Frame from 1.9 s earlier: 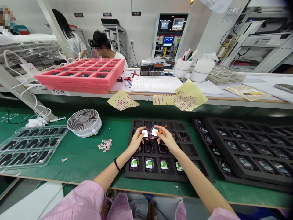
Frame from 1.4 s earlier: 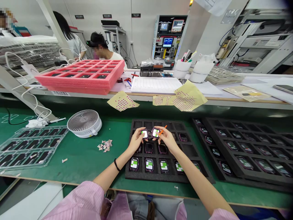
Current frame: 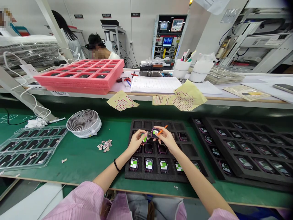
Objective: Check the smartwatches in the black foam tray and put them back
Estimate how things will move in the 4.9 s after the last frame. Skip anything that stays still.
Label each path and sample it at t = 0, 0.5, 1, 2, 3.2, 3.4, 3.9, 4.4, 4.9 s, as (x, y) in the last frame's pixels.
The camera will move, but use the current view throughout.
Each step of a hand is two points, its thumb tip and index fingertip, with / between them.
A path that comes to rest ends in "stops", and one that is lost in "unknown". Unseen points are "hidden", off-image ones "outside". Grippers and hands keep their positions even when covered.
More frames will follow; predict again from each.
purple smartwatch: (155, 133) (156, 132) (155, 130) (157, 131) (158, 131) (156, 134) (155, 136) (151, 138) (151, 140)
orange stick tool: (163, 131) (163, 130) (163, 130) (163, 130) (164, 131) (162, 131) (158, 132) (157, 134) (155, 137)
left hand: (148, 134)/(147, 134) (147, 135)/(145, 125) (148, 136)/(145, 126) (148, 136)/(145, 127) (150, 138)/(145, 127) (150, 140)/(148, 129) (151, 142)/(154, 133) (147, 142)/(152, 132) (150, 144)/(153, 134)
right hand: (155, 133)/(154, 128) (158, 129)/(155, 127) (154, 134)/(155, 126) (156, 132)/(156, 127) (157, 131)/(157, 127) (157, 130)/(155, 128) (153, 134)/(150, 131) (151, 138)/(148, 130) (151, 142)/(148, 135)

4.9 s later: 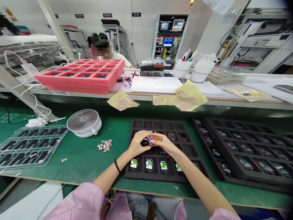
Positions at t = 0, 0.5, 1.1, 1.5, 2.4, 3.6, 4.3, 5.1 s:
orange stick tool: (156, 137) (155, 137) (167, 129) (161, 133) (167, 133) (164, 135) (159, 135) (161, 134)
right hand: (151, 142)/(148, 135) (149, 143)/(147, 135) (164, 126)/(157, 128) (156, 130)/(157, 139) (164, 130)/(156, 135) (160, 132)/(154, 138) (150, 139)/(158, 138) (153, 137)/(160, 137)

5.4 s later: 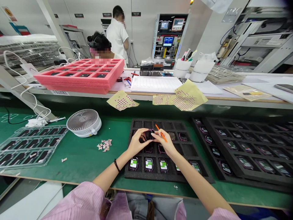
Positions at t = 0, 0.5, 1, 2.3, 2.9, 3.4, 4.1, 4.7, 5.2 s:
purple smartwatch: (144, 137) (147, 134) (163, 142) (175, 150) (175, 150) hidden hidden hidden hidden
purple smartwatch: (149, 135) (155, 133) (190, 143) (187, 147) stops
orange stick tool: (161, 133) (165, 131) (202, 142) (159, 158) (160, 155) (160, 132) (162, 130) stops
purple smartwatch: (134, 163) (134, 163) (134, 163) (134, 163) (139, 140) (143, 131) stops
purple smartwatch: (149, 164) (149, 164) (149, 164) (148, 164) (151, 161) (154, 133) stops
left hand: (151, 140)/(149, 131) (150, 139)/(147, 130) (164, 148)/(166, 138) (130, 167)/(135, 159) (143, 148)/(138, 137) (144, 132)/(142, 127) (144, 131)/(143, 129) stops
right hand: (153, 135)/(161, 137) (155, 133)/(162, 135) (190, 139)/(198, 147) (150, 161)/(149, 160) (152, 154)/(149, 155) (153, 136)/(152, 130) (155, 133)/(154, 129) stops

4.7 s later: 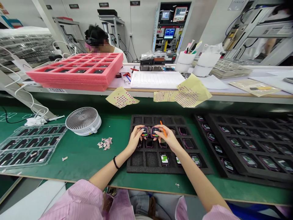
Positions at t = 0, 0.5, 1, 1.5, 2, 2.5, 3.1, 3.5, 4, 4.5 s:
left hand: (144, 129)/(144, 127) (145, 130)/(144, 127) (143, 129)/(144, 127) (148, 134)/(144, 127) (145, 131)/(144, 127) (143, 129)/(144, 128) (147, 133)/(144, 126) (145, 130)/(144, 128) (149, 134)/(145, 128) (147, 131)/(144, 131)

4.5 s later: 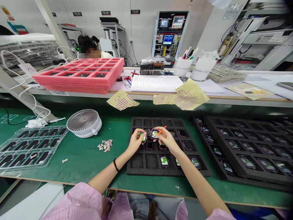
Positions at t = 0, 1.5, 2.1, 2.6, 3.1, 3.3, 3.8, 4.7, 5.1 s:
left hand: (147, 133)/(144, 133) (147, 136)/(144, 124) stops
right hand: (155, 134)/(155, 129) (156, 132)/(156, 127) (160, 129)/(157, 129) (155, 134)/(156, 128) (156, 133)/(157, 128) (158, 130)/(158, 129) (155, 134)/(158, 129) (159, 130)/(159, 128) (158, 131)/(158, 126)

